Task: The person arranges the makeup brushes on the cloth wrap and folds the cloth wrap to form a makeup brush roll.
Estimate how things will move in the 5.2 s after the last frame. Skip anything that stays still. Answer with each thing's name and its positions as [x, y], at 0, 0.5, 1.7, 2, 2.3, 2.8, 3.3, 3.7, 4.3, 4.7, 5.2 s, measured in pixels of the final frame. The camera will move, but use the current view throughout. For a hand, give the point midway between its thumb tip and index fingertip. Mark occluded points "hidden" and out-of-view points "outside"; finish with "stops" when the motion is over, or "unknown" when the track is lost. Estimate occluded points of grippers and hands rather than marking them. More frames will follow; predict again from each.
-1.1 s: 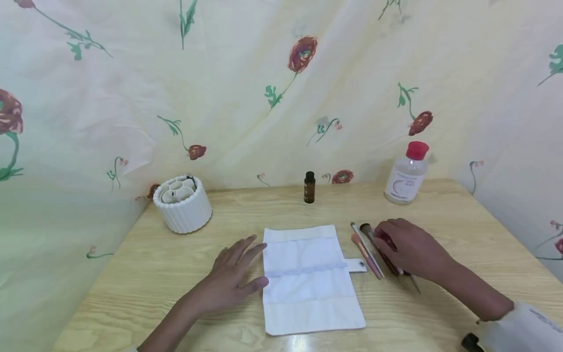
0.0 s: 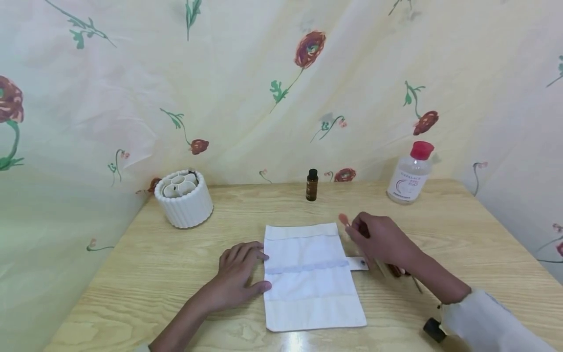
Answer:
orange-pink makeup brush: [354, 235] [312, 229] [277, 265] [276, 277] stops
thin white makeup brush: [368, 247] [368, 247] [368, 247] [368, 247] [368, 247] [368, 247] [365, 247] [355, 228] [316, 221] [296, 233] [289, 260]
right hand: [359, 233] [318, 218] [287, 251] [284, 261] [284, 266] [358, 232] [374, 241] [360, 217] [327, 203] [307, 213] [297, 241]

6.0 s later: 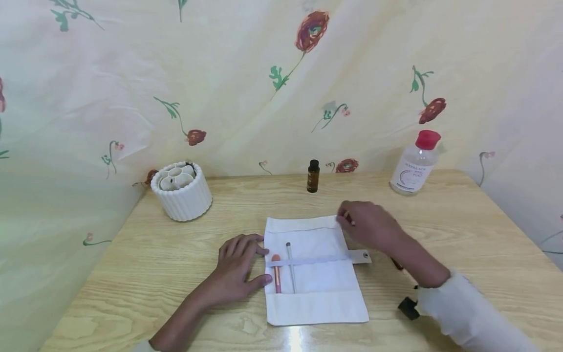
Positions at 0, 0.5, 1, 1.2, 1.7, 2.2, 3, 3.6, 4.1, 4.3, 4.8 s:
maroon powder brush: [386, 246] [385, 245] [360, 224] [334, 218] [308, 237] [309, 264] [310, 270] stops
light pink makeup brush: [401, 254] [401, 254] [401, 254] [401, 254] [401, 254] [401, 254] [401, 254] [389, 242] [380, 239] [373, 229] [338, 221]
right hand: [347, 222] [387, 237] [366, 218] [342, 207] [318, 217] [317, 247] [392, 231] [393, 236] [383, 233] [376, 221] [347, 211]

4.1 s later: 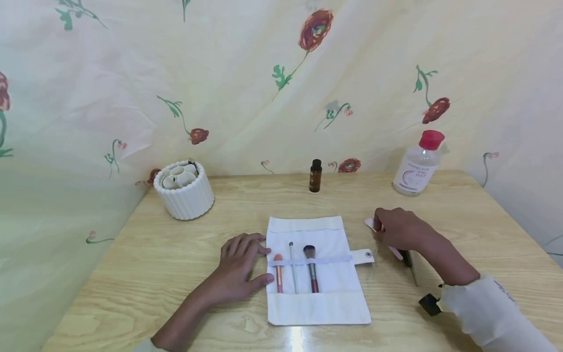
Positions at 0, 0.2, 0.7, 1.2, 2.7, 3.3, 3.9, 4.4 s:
light pink makeup brush: [384, 239] [376, 229] [340, 220] [321, 245] [326, 270] stops
black makeup brush: [406, 257] [406, 257] [406, 257] [406, 257] [395, 243] [357, 215] [333, 236] [336, 267]
right hand: [386, 233] [379, 221] [349, 211] [330, 232] [401, 238] [364, 200] [339, 218] [339, 241]

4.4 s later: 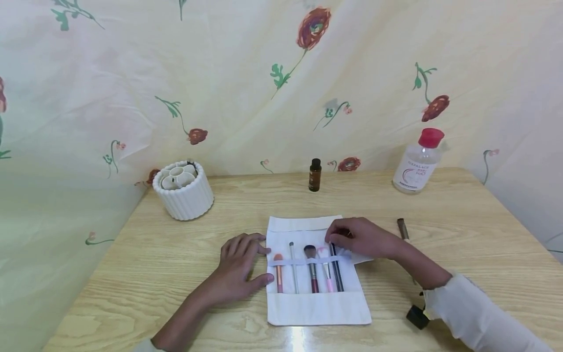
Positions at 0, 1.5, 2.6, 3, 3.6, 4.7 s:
white cloth brush wrap: [314, 269] [314, 269] [314, 269] [314, 269] [311, 268] [313, 238]
black makeup brush: [336, 266] [320, 218] stops
silver-gray makeup brush: [406, 237] [404, 236] [344, 248] [344, 266] [313, 212] [313, 212]
left hand: [280, 267] [279, 267] [279, 266] [279, 266] [284, 232] [283, 271]
right hand: [339, 240] [402, 216] [350, 222] [348, 243] [302, 315] [370, 264]

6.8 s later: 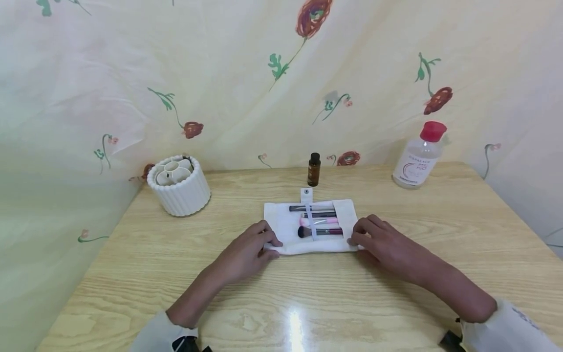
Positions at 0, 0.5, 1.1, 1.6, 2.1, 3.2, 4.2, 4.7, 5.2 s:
white cloth brush wrap: [311, 229] [311, 227] [312, 226] [311, 225] [312, 220] [311, 218] stops
left hand: [288, 252] [287, 240] [287, 243] [286, 241] [286, 229] [288, 220] stops
right hand: [363, 250] [363, 237] [362, 243] [362, 231] [359, 221] [356, 222] [350, 207] [317, 191] [319, 209]

